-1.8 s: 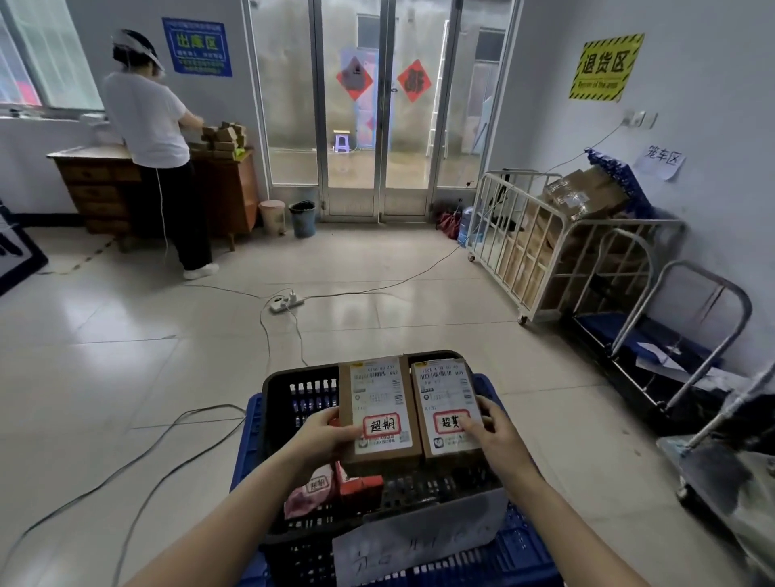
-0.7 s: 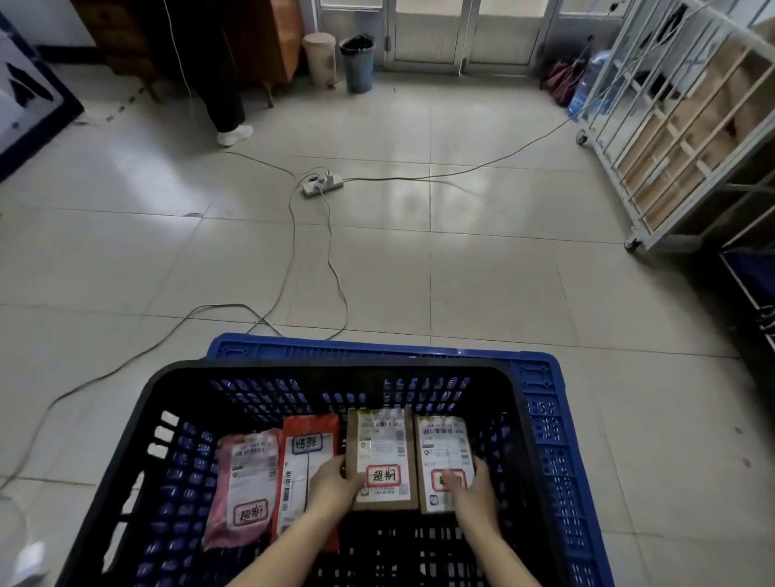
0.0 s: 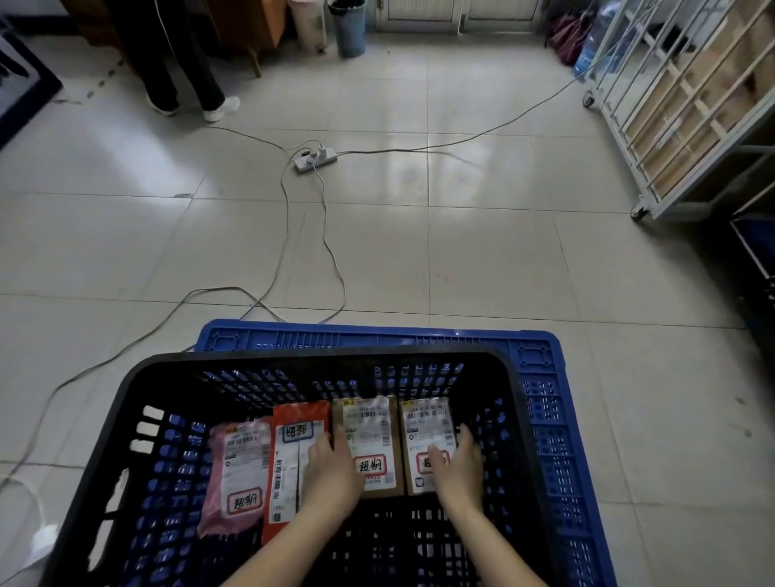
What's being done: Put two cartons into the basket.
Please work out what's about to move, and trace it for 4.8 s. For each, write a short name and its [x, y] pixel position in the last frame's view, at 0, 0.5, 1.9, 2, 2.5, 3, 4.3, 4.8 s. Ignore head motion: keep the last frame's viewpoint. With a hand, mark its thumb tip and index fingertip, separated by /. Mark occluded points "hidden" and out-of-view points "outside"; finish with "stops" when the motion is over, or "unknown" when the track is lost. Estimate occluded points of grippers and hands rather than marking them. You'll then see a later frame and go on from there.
small carton with red-bordered sticker: [429, 444] [426, 466] outside outside hidden hidden hidden hidden
left hand: [355, 467]/[332, 416] [338, 479]/[337, 424] unknown
right hand: [433, 443]/[463, 423] [429, 476]/[456, 444] unknown

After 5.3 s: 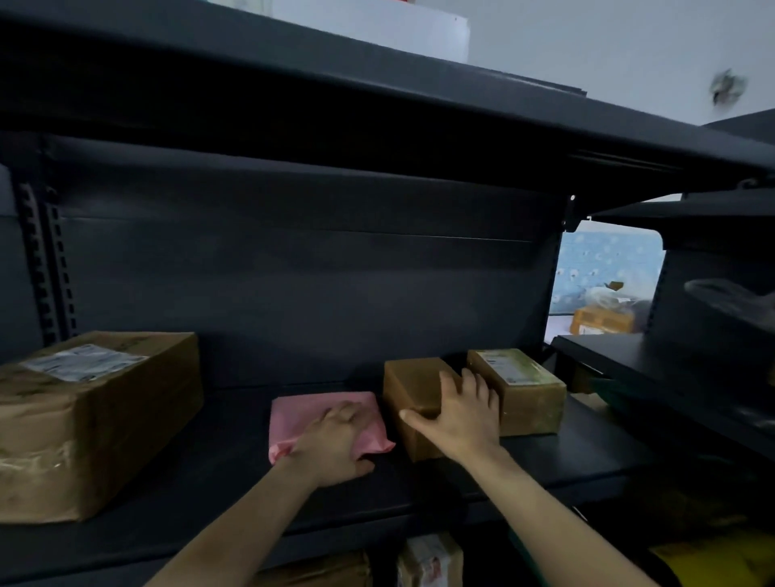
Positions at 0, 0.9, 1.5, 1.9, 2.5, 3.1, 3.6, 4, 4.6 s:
pink mailer bag: [325, 421] [336, 426] [323, 445] stops
plain brown box with white label: [421, 402] [418, 400] [410, 394] [417, 409] [426, 407] [426, 410] [464, 403] [456, 400] [457, 398]
left hand: [372, 461]/[371, 401] [288, 402]/[302, 411] [378, 392]/[364, 387] [404, 393]/[397, 391] [391, 413]/[400, 404] [420, 380]/[408, 385] [467, 391]/[461, 378] [455, 374]/[440, 374] [476, 448]/[435, 417]
right hand: [402, 409]/[443, 367] [445, 366]/[445, 390] [437, 379]/[439, 378] [414, 429]/[430, 385] [440, 396]/[429, 370] [500, 385]/[527, 374] [511, 419]/[539, 386] [496, 392]/[523, 380] [556, 462]/[561, 434]

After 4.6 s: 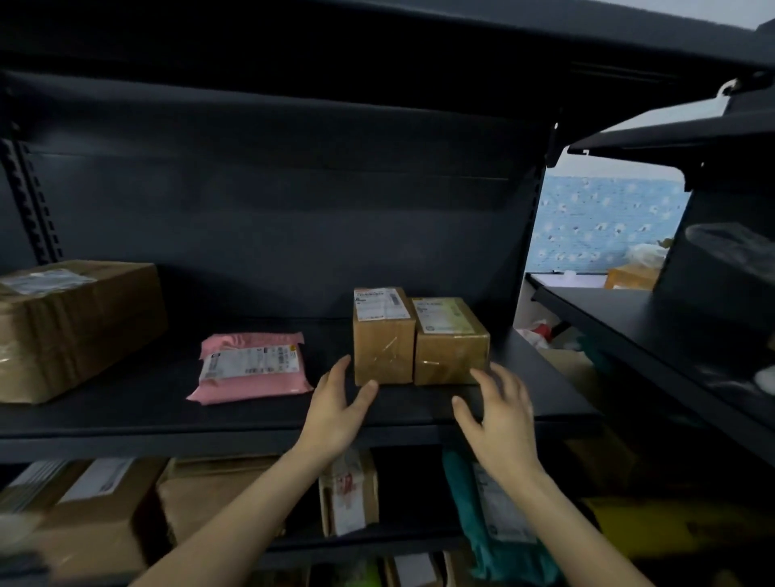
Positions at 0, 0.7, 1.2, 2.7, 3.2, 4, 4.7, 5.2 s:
long carton with blue-bordered sticker: [348, 490] [348, 490] [348, 490] [342, 492] [362, 497] [363, 504] [358, 497] [352, 502]
large worn taped box: [216, 494] [216, 494] [216, 494] [216, 494] [216, 494] [216, 494] [222, 495] [248, 489]
left hand: [372, 379]/[347, 350] [370, 538]/[363, 490] [412, 544]/[397, 502] [328, 519]/[326, 508] [332, 524]/[348, 518] [294, 536]/[287, 519] [201, 461]/[162, 456] [221, 506]/[182, 487]
right hand: [458, 400]/[474, 375] [496, 564]/[516, 535] [533, 546]/[546, 530] [353, 511]/[368, 483] [369, 562]/[361, 531] [400, 491]/[408, 495] [373, 483]/[389, 476] [373, 505]/[377, 499]

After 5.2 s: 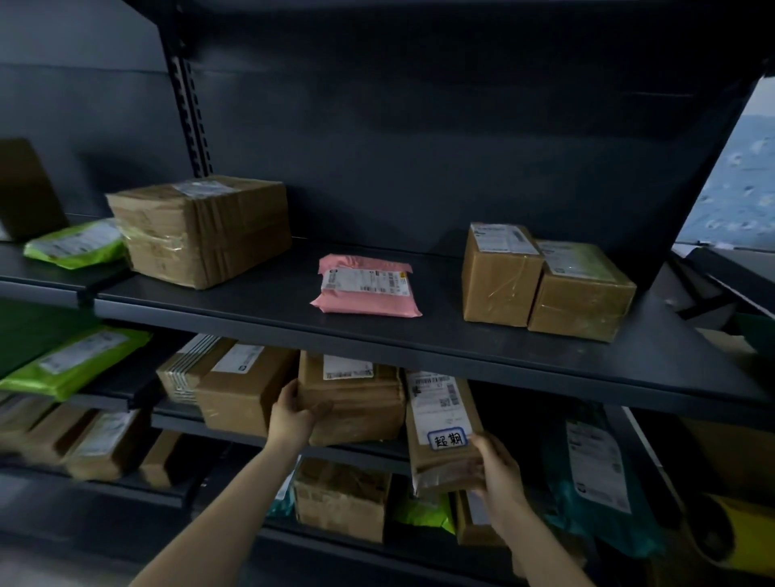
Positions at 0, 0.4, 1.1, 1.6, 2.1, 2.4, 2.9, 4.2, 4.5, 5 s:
long carton with blue-bordered sticker: [442, 432] [458, 465] [513, 499] [533, 531] [343, 522] [250, 506] [239, 466] [263, 448] [266, 443] [278, 450]
large worn taped box: [351, 397] [361, 405] [411, 426] [421, 426] stops
medium brown box with label: [243, 387] [243, 387] [243, 387] [243, 387] [243, 387] [243, 387] [243, 387] [197, 384] [212, 388] [215, 385]
left hand: [329, 405]/[297, 382] [331, 434]/[306, 402] [374, 424]/[349, 397] [357, 477]/[332, 419] [227, 511]/[212, 445] [134, 500]/[127, 439] [140, 430]/[145, 395] [213, 404]/[234, 372] [230, 408]/[255, 382] [251, 404]/[273, 370]
right hand: [464, 439]/[467, 435] [486, 484]/[486, 472] [546, 514]/[549, 501] [567, 569]/[571, 538] [394, 535]/[396, 509] [303, 505]/[310, 491] [280, 478]/[292, 476] [301, 467]/[307, 458] [305, 459]/[312, 452] [316, 473]/[327, 462]

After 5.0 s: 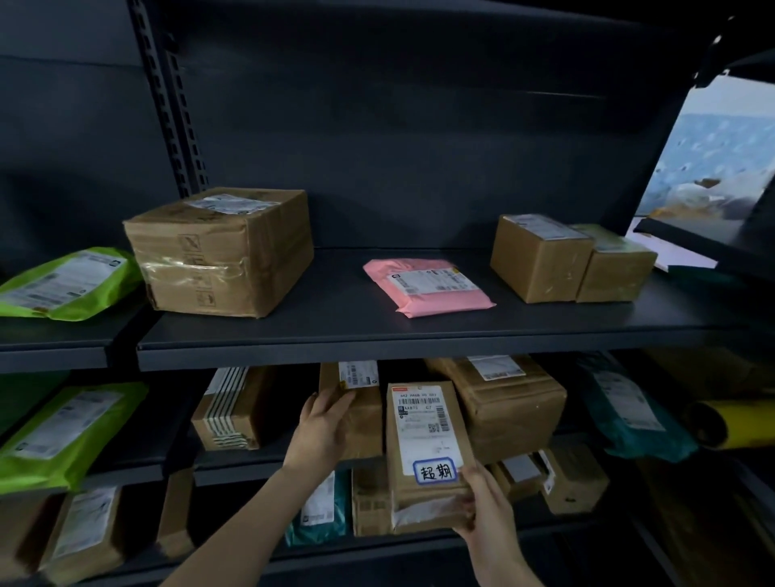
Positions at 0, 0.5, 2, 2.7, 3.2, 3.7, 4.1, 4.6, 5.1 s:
long carton with blue-bordered sticker: [427, 455] [365, 480] [310, 446] [297, 465] [295, 505] [292, 486] [288, 460] [245, 482] outside
medium brown box with label: [352, 408] [323, 407] stops
narrow carton with striped tape: [231, 407] [231, 407] [241, 398] [229, 415] [204, 441] [218, 448] [223, 460] [164, 489] outside
left hand: [339, 424]/[349, 384] [249, 468]/[230, 417] [225, 412]/[202, 400] [209, 421]/[210, 423] [195, 459]/[177, 459] [230, 471]/[198, 448] [205, 473]/[207, 468] [135, 501]/[148, 490] outside
right hand: [456, 467]/[455, 454] [393, 515]/[404, 492] [330, 448]/[342, 449] [314, 469]/[318, 471] [317, 514]/[320, 509] [311, 488]/[327, 479] [305, 464]/[317, 458] [262, 511]/[280, 484] [21, 564]/[42, 522]

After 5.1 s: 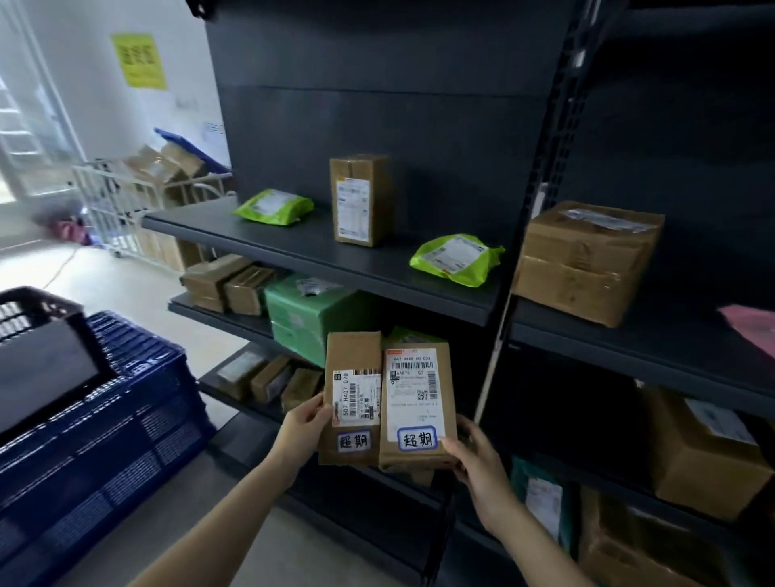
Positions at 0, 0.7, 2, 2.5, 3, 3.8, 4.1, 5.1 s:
long carton with blue-bordered sticker: [417, 405] [109, 364] outside outside outside outside outside outside
narrow carton with striped tape: [351, 398] [60, 380] outside outside outside outside outside outside
left hand: [330, 405]/[340, 392] [39, 393]/[60, 378] outside outside outside outside outside outside
right hand: [438, 438]/[444, 417] [181, 394]/[198, 366] [33, 300]/[31, 280] outside outside outside outside outside

